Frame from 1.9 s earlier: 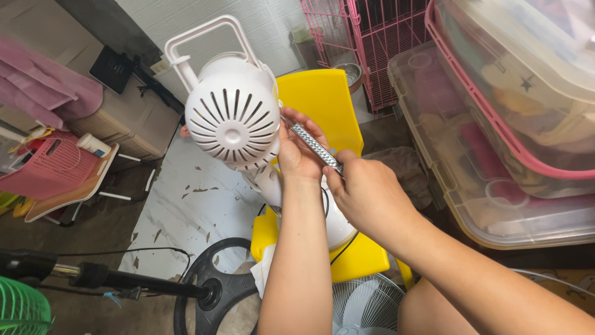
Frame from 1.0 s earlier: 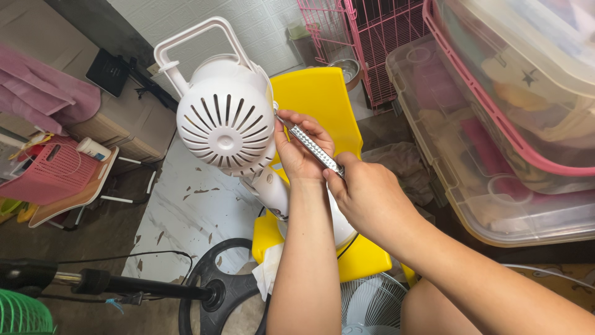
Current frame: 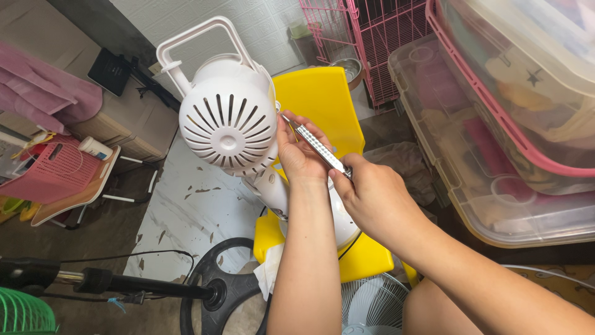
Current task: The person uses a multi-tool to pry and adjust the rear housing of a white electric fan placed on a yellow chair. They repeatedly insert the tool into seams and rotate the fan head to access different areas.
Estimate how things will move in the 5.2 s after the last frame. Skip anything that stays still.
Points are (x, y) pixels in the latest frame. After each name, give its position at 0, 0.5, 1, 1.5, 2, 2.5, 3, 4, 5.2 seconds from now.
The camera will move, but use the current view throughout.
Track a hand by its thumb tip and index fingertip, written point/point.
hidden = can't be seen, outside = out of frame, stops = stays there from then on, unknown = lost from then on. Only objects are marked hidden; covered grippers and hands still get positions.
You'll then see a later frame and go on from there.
silver and red multi-tool: (325, 154) (336, 156) (344, 158) (333, 154) (324, 151) (322, 151) (321, 152) (309, 190) (301, 167)
left hand: (278, 118)/(285, 115) (274, 117)/(286, 118) (270, 112)/(277, 114) (273, 117)/(286, 110) (306, 189)/(301, 170) (145, 31)/(216, 58) (217, 47)/(234, 66) (191, 162)/(209, 169) (284, 156)/(306, 156)
right hand: (333, 173)/(342, 175) (345, 176)/(352, 170) (352, 180)/(359, 172) (341, 172)/(350, 173) (331, 169)/(343, 171) (327, 166)/(337, 165) (329, 170)/(339, 171) (311, 162)/(290, 181) (340, 234)/(329, 180)

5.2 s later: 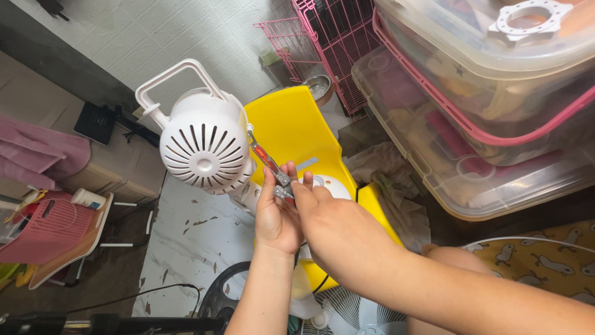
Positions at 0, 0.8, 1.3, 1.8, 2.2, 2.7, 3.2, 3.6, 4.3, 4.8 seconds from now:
silver and red multi-tool: (279, 177) (288, 180) (290, 180) (282, 191) (279, 172) (286, 175) (292, 180) (283, 170) (278, 166) (282, 175)
left hand: (264, 170)/(285, 167) (275, 178)/(288, 163) (276, 177)/(288, 161) (259, 172)/(276, 168) (259, 167)/(279, 166) (278, 176)/(282, 156) (268, 163)/(286, 156) (264, 162)/(280, 163) (264, 164)/(278, 157) (269, 176)/(282, 159)
right hand: (320, 231)/(302, 183) (308, 206)/(297, 202) (306, 206)/(298, 198) (301, 201)/(300, 201) (308, 223)/(298, 189) (307, 202)/(311, 186) (316, 196)/(301, 217) (314, 241)/(295, 191) (323, 208)/(303, 158) (302, 214)/(310, 185)

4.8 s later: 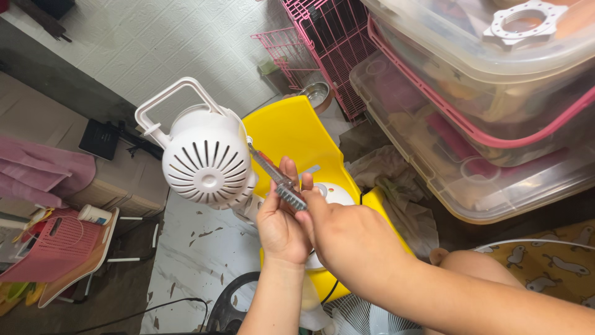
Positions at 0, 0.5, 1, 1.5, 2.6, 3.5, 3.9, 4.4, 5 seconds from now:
silver and red multi-tool: (283, 184) (280, 183) (287, 175) (289, 182) (287, 194) (282, 184) (288, 186) (273, 172) (277, 180)
left hand: (270, 185)/(283, 168) (263, 174)/(279, 179) (271, 181)/(281, 164) (266, 174)/(288, 159) (264, 181)/(279, 172) (266, 183)/(277, 168) (267, 176)/(281, 163) (264, 174)/(278, 163) (179, 112)/(149, 89)
right hand: (304, 224)/(311, 194) (290, 261)/(283, 207) (323, 176)/(313, 182) (296, 202)/(307, 179) (305, 191)/(311, 241) (310, 225)/(313, 202) (310, 192)/(296, 225) (308, 227)/(293, 192) (313, 211)/(306, 197)

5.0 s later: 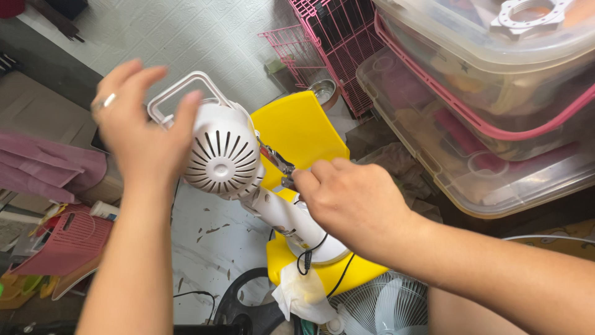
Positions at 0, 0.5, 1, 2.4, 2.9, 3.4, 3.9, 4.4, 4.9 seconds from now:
silver and red multi-tool: (284, 169) (290, 175) (283, 195) (299, 182) (293, 189) (291, 178) (294, 184) (285, 177) (310, 164)
left hand: (190, 102)/(162, 80) (233, 121)/(215, 107) (235, 125)/(218, 112) stops
right hand: (320, 200)/(313, 186) (309, 205)/(313, 180) (293, 197)/(276, 216) (306, 167)/(294, 194) (284, 205)/(300, 203) (292, 203)/(298, 187) (297, 165)/(280, 188) (283, 203)/(303, 202) (295, 145)/(274, 167)

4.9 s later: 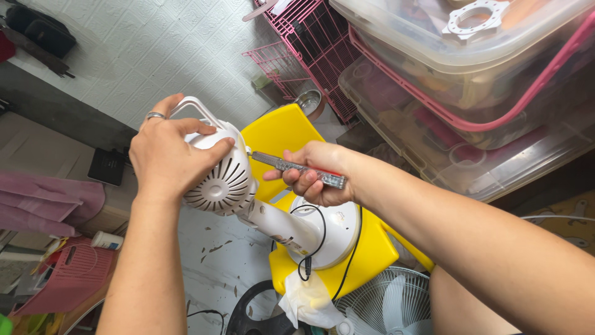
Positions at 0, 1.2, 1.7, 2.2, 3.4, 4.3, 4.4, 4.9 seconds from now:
silver and red multi-tool: (297, 169) (271, 171) (292, 180) (265, 170) (265, 168) (275, 165) (273, 169) (269, 172)
right hand: (281, 153)/(264, 177) (295, 199)/(292, 192) (279, 162)/(266, 185) (289, 199)/(290, 185) (285, 198)/(280, 190) (305, 191)/(295, 165) (302, 194)/(293, 167) (297, 201)/(286, 169)

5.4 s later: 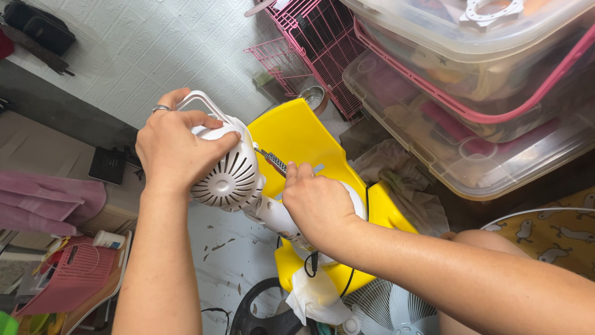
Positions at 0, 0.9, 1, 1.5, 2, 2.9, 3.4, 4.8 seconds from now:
silver and red multi-tool: (279, 166) (276, 182) (274, 183) (284, 187) (277, 168) (289, 199) (285, 201) (283, 189)
left hand: (231, 139)/(215, 124) (231, 139)/(215, 124) (230, 139)/(214, 123) (229, 139)/(216, 126) (232, 141)/(216, 127) (226, 133)/(199, 107) (262, 190)/(273, 197) (199, 119)/(142, 89)
right hand: (306, 197)/(295, 163) (269, 189)/(272, 200) (268, 181)/(273, 194) (269, 202)/(280, 202) (302, 196)/(296, 162) (279, 174)/(266, 186) (278, 168)/(274, 193) (290, 231)/(287, 205)

